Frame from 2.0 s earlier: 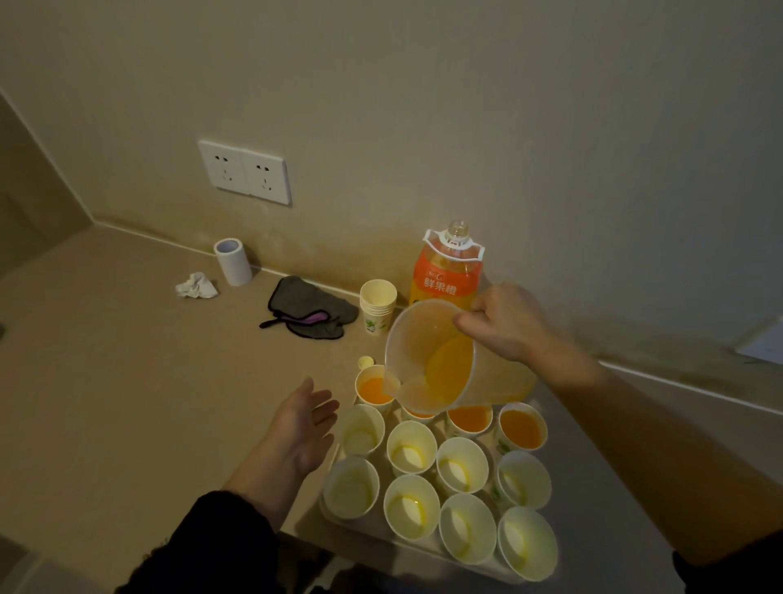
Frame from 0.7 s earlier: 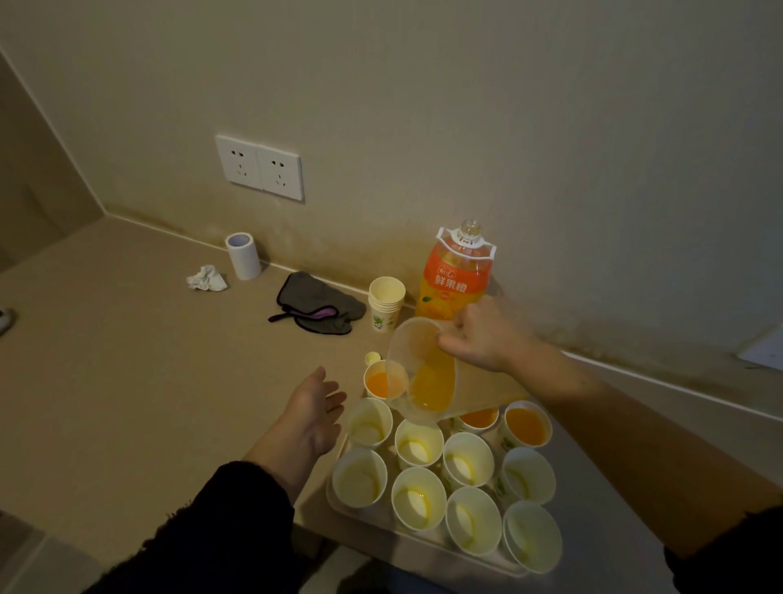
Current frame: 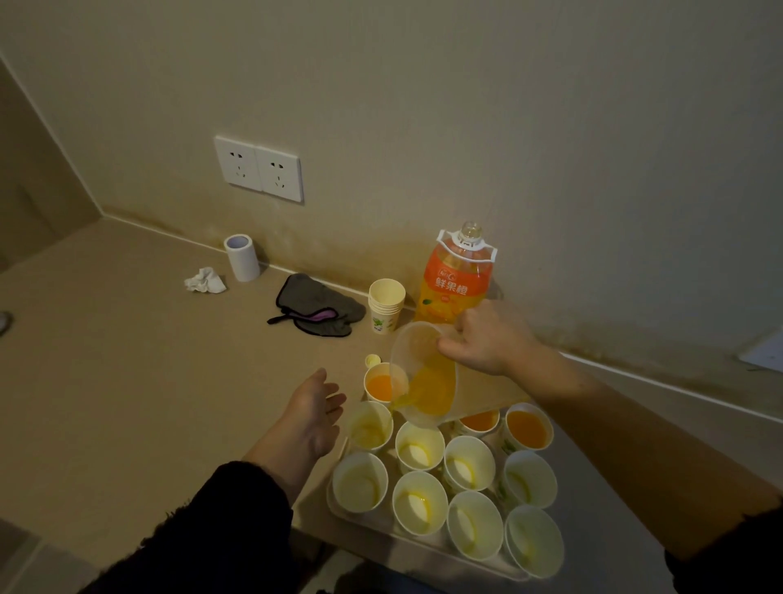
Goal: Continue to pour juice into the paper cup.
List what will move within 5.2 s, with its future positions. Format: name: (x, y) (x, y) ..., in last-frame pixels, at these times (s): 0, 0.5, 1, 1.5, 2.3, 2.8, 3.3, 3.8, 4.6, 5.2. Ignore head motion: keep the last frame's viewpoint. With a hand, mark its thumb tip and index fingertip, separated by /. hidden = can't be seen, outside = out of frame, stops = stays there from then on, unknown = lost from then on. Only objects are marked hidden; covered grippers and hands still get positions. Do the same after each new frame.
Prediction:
right hand: (436, 337)/(469, 346) (437, 338)/(469, 348) (432, 338)/(468, 347) (431, 337)/(467, 347) (429, 338)/(464, 346) (431, 341)/(464, 346) (426, 339)/(463, 347) (424, 342)/(462, 348) (422, 343)/(459, 350) (416, 342)/(459, 350)

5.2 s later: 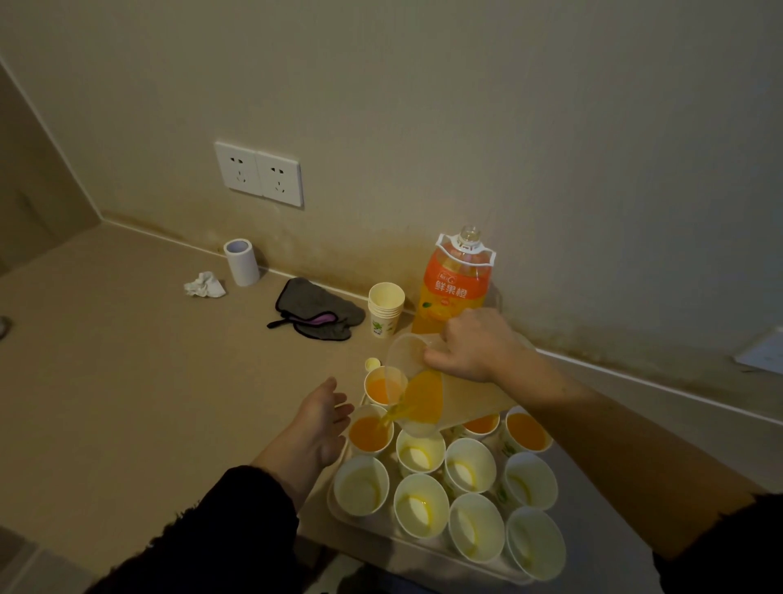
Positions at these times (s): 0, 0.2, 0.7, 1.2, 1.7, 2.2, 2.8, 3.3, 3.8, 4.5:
translucent plastic pitcher: (456, 377) (457, 377) (457, 371) (488, 369) (506, 379) (504, 386) stops
left hand: (336, 380)/(351, 400) (338, 380)/(352, 400) (348, 380)/(360, 398) (363, 383)/(376, 402) (371, 386)/(382, 406) (368, 384)/(379, 404) (371, 388)/(382, 407) (371, 385)/(383, 406) (371, 386)/(383, 406) (378, 383)/(386, 405)
right hand: (417, 345)/(460, 353) (423, 345)/(461, 352) (434, 333)/(467, 345) (471, 329)/(499, 340) (477, 346)/(509, 353) (475, 354)/(505, 357) (474, 363)/(508, 364) (481, 363)/(507, 362) stops

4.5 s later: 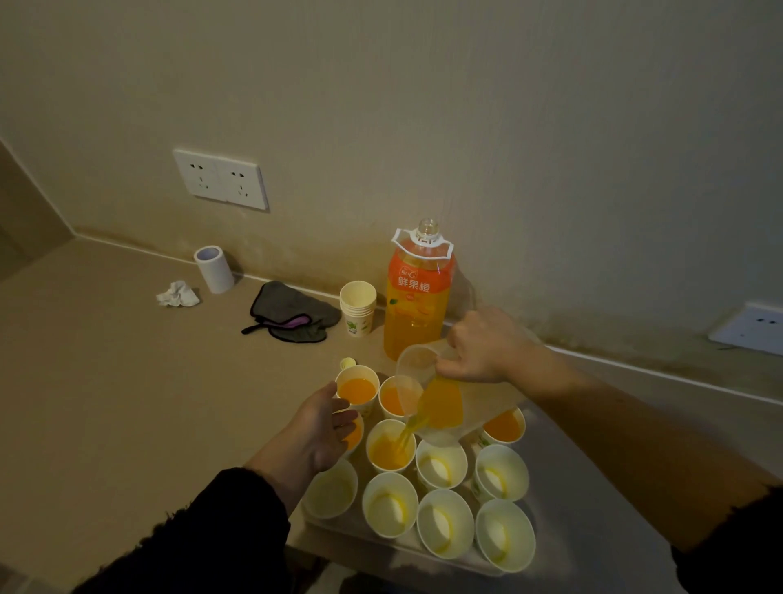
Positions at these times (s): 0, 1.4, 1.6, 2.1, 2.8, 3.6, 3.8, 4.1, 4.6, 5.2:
translucent plastic pitcher: (466, 383) (466, 383) (466, 384) (465, 384) (464, 385) (471, 386) (477, 385) (483, 377) (510, 382) (550, 437)
left hand: (342, 383)/(354, 405) (341, 387)/(356, 408) (341, 389)/(356, 409) (340, 389)/(354, 410) (340, 389)/(354, 410) (351, 390)/(370, 411) (361, 380)/(381, 400) (371, 365)/(391, 383) (382, 358)/(404, 376) (395, 368)/(413, 390)
right hand: (432, 360)/(462, 355) (421, 353)/(462, 352) (420, 356)/(462, 354) (422, 366)/(459, 357) (416, 364)/(461, 358) (437, 362)/(471, 358) (450, 355)/(485, 354) (465, 340)/(501, 349) (502, 338)/(537, 354) (514, 384)/(559, 404)

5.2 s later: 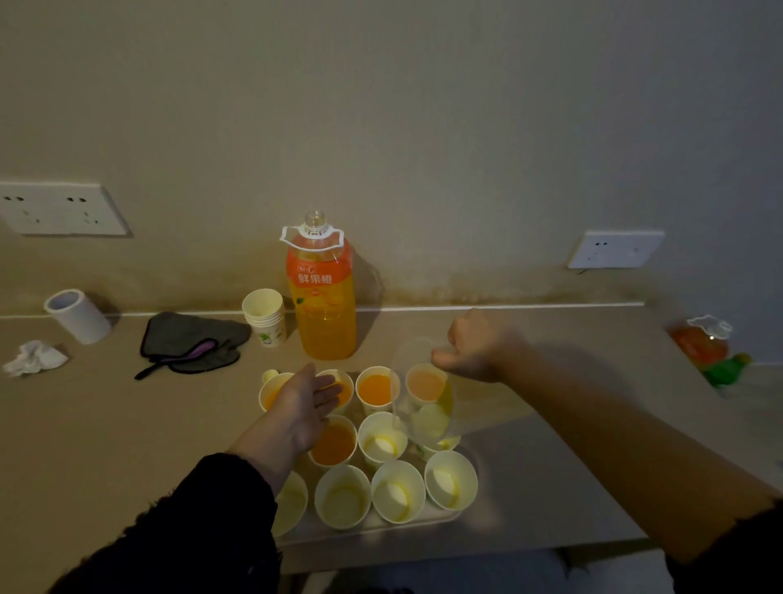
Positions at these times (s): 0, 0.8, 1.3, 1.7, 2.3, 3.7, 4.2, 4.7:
left hand: (316, 366)/(340, 381) (314, 372)/(337, 389) (311, 374)/(336, 391) (312, 376)/(334, 392) (313, 376)/(337, 393) stops
right hand: (426, 346)/(465, 352) (407, 360)/(438, 348) (404, 361)/(439, 351) (402, 360)/(436, 352) (400, 360)/(435, 350) (396, 363)/(441, 360) stops

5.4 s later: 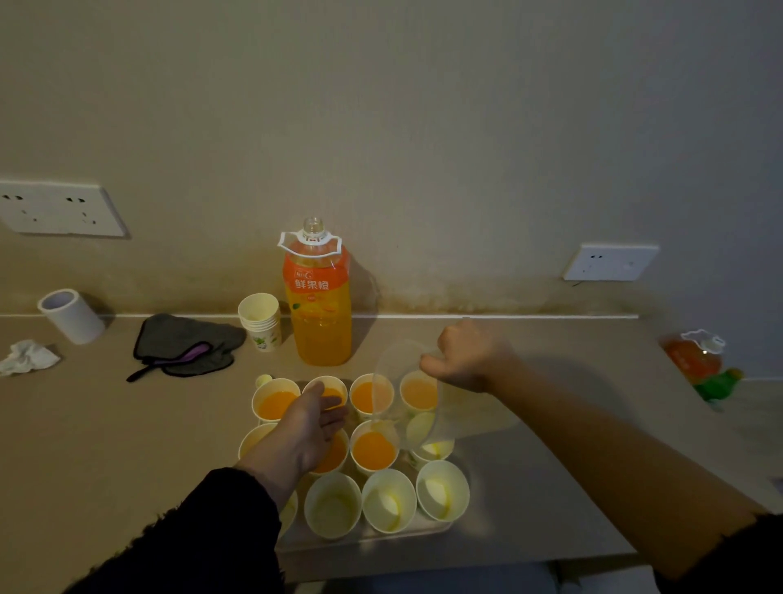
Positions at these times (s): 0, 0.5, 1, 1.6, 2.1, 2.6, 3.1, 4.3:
translucent plastic pitcher: (448, 392) (493, 399) (508, 406) (509, 405) (511, 403) (509, 402) (510, 401) (494, 391)
right hand: (418, 351)/(458, 363) (448, 354)/(489, 362) (443, 366)/(474, 354) (439, 369)/(469, 354) (437, 371)/(471, 363) (433, 368)/(469, 358) (435, 369)/(471, 360) (456, 344)/(499, 360)

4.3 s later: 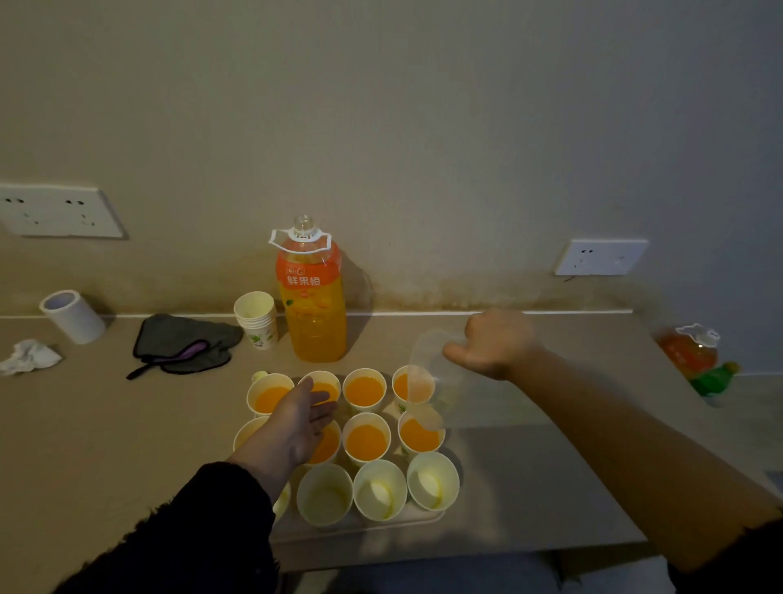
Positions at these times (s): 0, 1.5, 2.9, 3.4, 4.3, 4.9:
translucent plastic pitcher: (481, 381) (423, 371) (455, 380) (496, 383) (480, 376) (485, 329)
left hand: (314, 380)/(334, 398) (270, 384)/(295, 398) (304, 376)/(325, 393) (319, 380)/(340, 396) (315, 375)/(336, 392) (309, 329)/(329, 346)
right hand: (443, 335)/(485, 351) (352, 366)/(395, 360) (406, 342)/(446, 354) (420, 365)/(462, 363) (402, 367)/(446, 366) (482, 271)/(506, 294)

